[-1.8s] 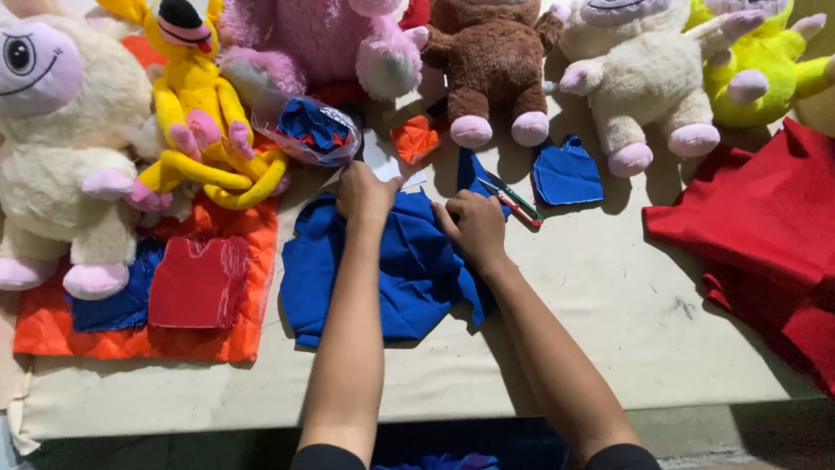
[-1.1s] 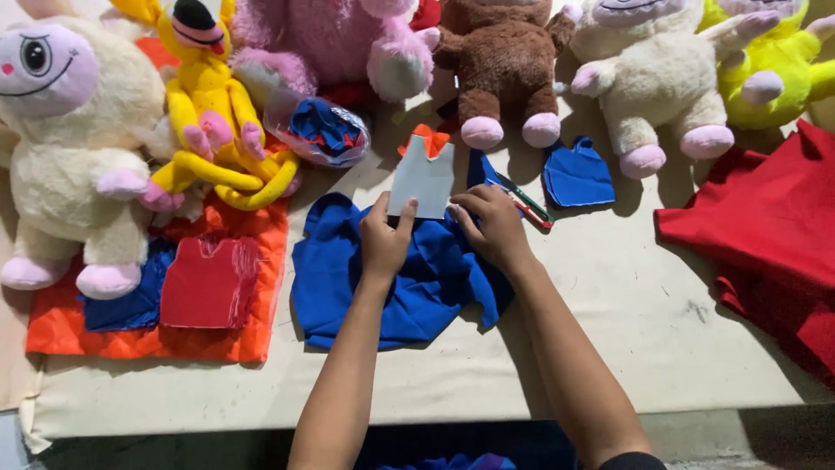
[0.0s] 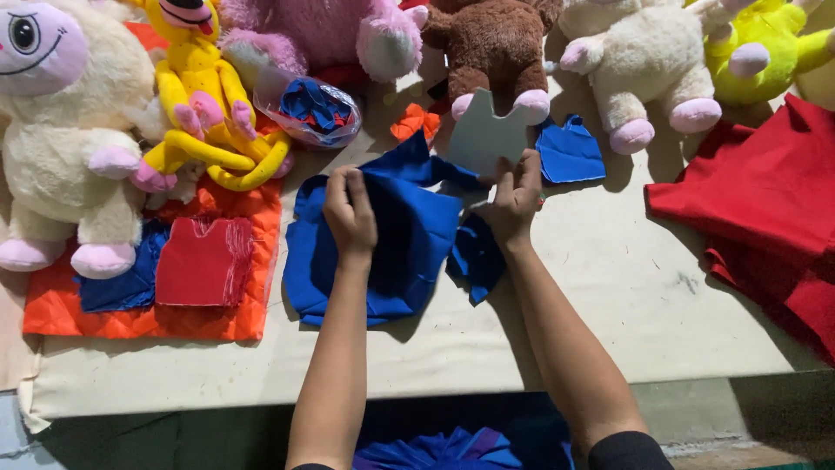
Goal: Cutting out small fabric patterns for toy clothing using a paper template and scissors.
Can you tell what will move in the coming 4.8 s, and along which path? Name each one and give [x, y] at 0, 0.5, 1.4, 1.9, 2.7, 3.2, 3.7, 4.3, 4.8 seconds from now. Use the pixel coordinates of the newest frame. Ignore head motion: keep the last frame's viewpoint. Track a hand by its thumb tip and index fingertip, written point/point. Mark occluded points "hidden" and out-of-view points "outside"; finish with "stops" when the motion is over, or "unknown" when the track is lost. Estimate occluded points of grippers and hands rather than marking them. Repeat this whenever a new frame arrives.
white paper template: [489, 136] [522, 124] [495, 166] [495, 166] [495, 166] [495, 166] [495, 166] [486, 172] [484, 172]
left hand: [350, 168]/[364, 176] [487, 299]/[483, 234] [446, 195]/[449, 215] [422, 184]/[432, 200] [447, 184]/[436, 187] [434, 178]/[422, 196] [442, 192]/[423, 141] [438, 202]/[456, 202] [446, 192]/[455, 181]
right hand: [505, 159]/[502, 157] [547, 147]/[545, 142] [453, 206]/[451, 175] [471, 184]/[465, 193] [459, 200]/[453, 191] [461, 203]/[453, 208] [458, 209]/[450, 215] [486, 181]/[498, 163] [485, 189]/[510, 150]

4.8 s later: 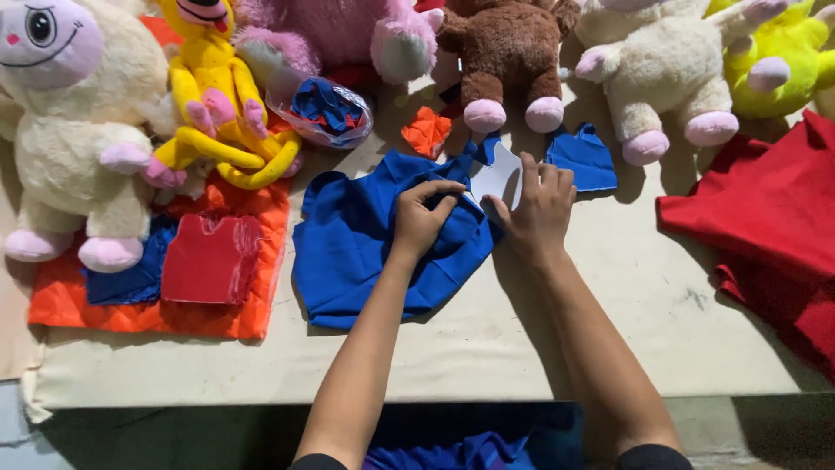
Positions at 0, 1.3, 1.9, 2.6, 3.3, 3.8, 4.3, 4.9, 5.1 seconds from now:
white paper template: [496, 178] [435, 254] stops
red and green thread snips: hidden [511, 182] [487, 198] [499, 192] [493, 192] [478, 197] stops
left hand: [456, 195]/[467, 186] [457, 197]/[474, 188] [460, 199]/[466, 183] [453, 199]/[470, 197] [466, 199]/[462, 181] [456, 193]/[449, 174] [460, 200]/[456, 177] stops
right hand: [496, 194]/[523, 156] [509, 193]/[513, 181] [469, 207]/[475, 193] [472, 202]/[478, 198] [503, 178]/[489, 207] [487, 196]/[472, 203] [488, 196]/[473, 202] [489, 196]/[478, 210] [490, 197]/[479, 211]

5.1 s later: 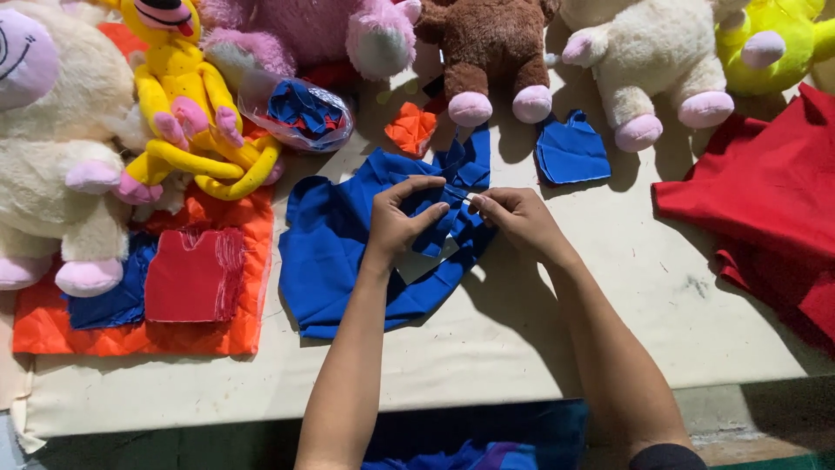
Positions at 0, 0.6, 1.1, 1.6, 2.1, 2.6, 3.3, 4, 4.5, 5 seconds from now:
left hand: [448, 204]/[445, 177] [450, 206]/[445, 177] [448, 204]/[445, 177] [452, 208]/[449, 179] [452, 208]/[449, 179] [450, 207]/[446, 177] [453, 210]/[452, 178] [457, 213]/[454, 178] [464, 216]/[457, 176] [464, 218]/[459, 171]

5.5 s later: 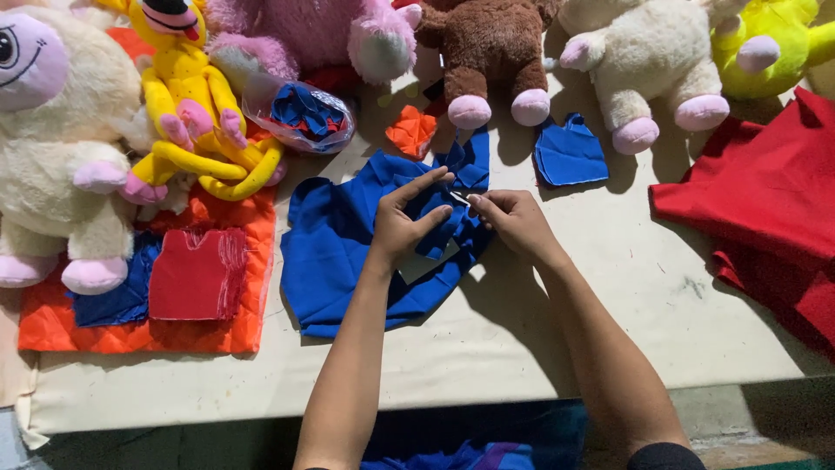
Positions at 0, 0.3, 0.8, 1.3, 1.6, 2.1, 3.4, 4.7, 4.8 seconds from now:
red and green thread snips: [463, 200] [463, 200] [461, 200] [461, 199] [460, 198] [460, 198] [487, 211] stops
left hand: [452, 210]/[446, 165] [455, 212]/[447, 164] [459, 218]/[452, 166] [467, 223]/[457, 168] [459, 217]/[446, 162] [466, 223]/[453, 163] [409, 176]/[410, 150] [439, 187]/[435, 158] [440, 187]/[436, 159]
right hand: [475, 197]/[468, 214] [473, 198]/[464, 213] [472, 196]/[466, 214] [472, 196]/[465, 213] [469, 196]/[462, 208] [464, 197]/[461, 206] [477, 194]/[472, 200] [605, 117]/[595, 122] [601, 137]/[595, 135]

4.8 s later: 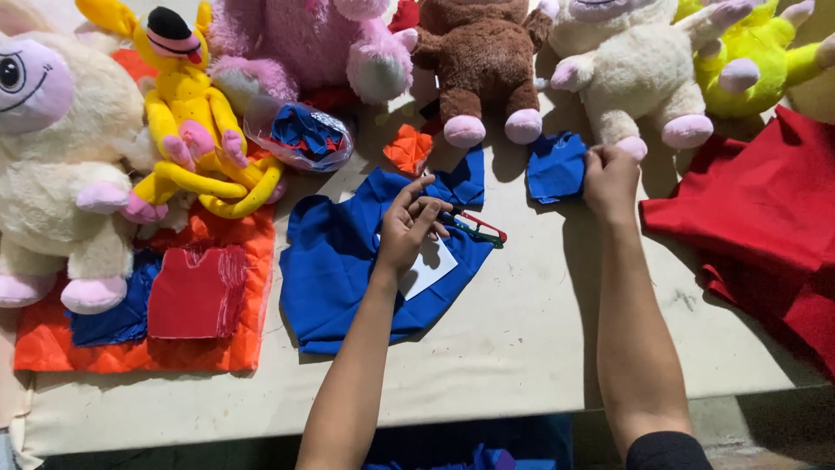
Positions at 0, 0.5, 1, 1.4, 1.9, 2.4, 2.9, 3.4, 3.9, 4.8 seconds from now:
stack of small blue fabric cutouts: [556, 171] [549, 166] [552, 168] [552, 160] [548, 168] [551, 163] [548, 161] [548, 161] [542, 154] [439, 198]
left hand: [436, 203]/[432, 175] [442, 206]/[436, 177] [442, 207]/[437, 179] [441, 205]/[437, 178] [441, 205]/[439, 179] [442, 205]/[440, 181] [444, 207]/[443, 182] [445, 207]/[443, 182] [446, 209]/[444, 182] [429, 214]/[414, 219]
right hand: [591, 152]/[586, 150] [545, 167]/[579, 142] [573, 168]/[571, 161] [541, 183]/[555, 172] [575, 150]/[568, 171] [553, 177]/[587, 151] [559, 180]/[560, 173] [559, 180]/[559, 170] [556, 175]/[552, 163] [450, 213]/[466, 178]

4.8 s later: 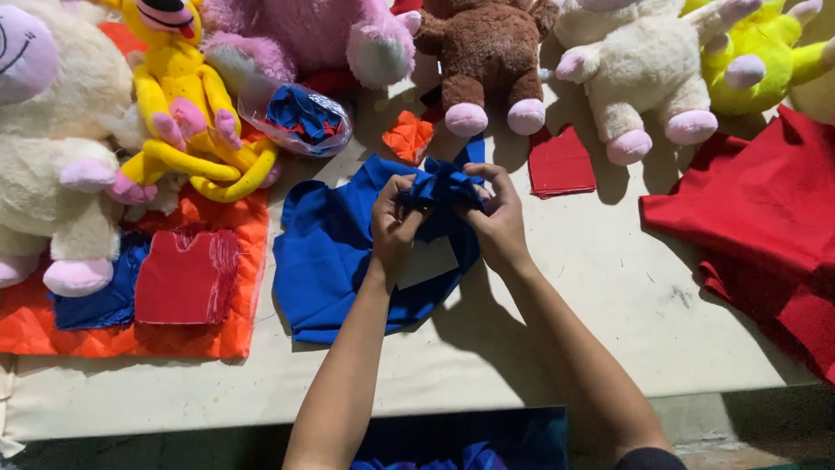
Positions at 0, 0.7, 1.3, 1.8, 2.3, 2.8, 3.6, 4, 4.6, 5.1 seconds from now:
stack of small blue fabric cutouts: [442, 189] [454, 188] [445, 183] [440, 194] [437, 211] [427, 218] [428, 213] [427, 189] [435, 214] [433, 227]
left hand: [429, 206]/[414, 210] [443, 207]/[435, 185] [427, 191]/[419, 172] [438, 202]/[420, 183] [430, 200]/[421, 174] [417, 212]/[423, 173] [425, 189]/[423, 194] [440, 204]/[408, 157] [431, 196]/[425, 197] [436, 208]/[437, 204]
right hand: [451, 205]/[468, 170] [453, 210]/[479, 171] [460, 208]/[452, 185] [460, 216]/[460, 179] [456, 207]/[452, 182] [441, 213]/[436, 186] [442, 205]/[443, 191] [450, 196]/[450, 190] [438, 214]/[437, 198] [440, 208]/[441, 176]

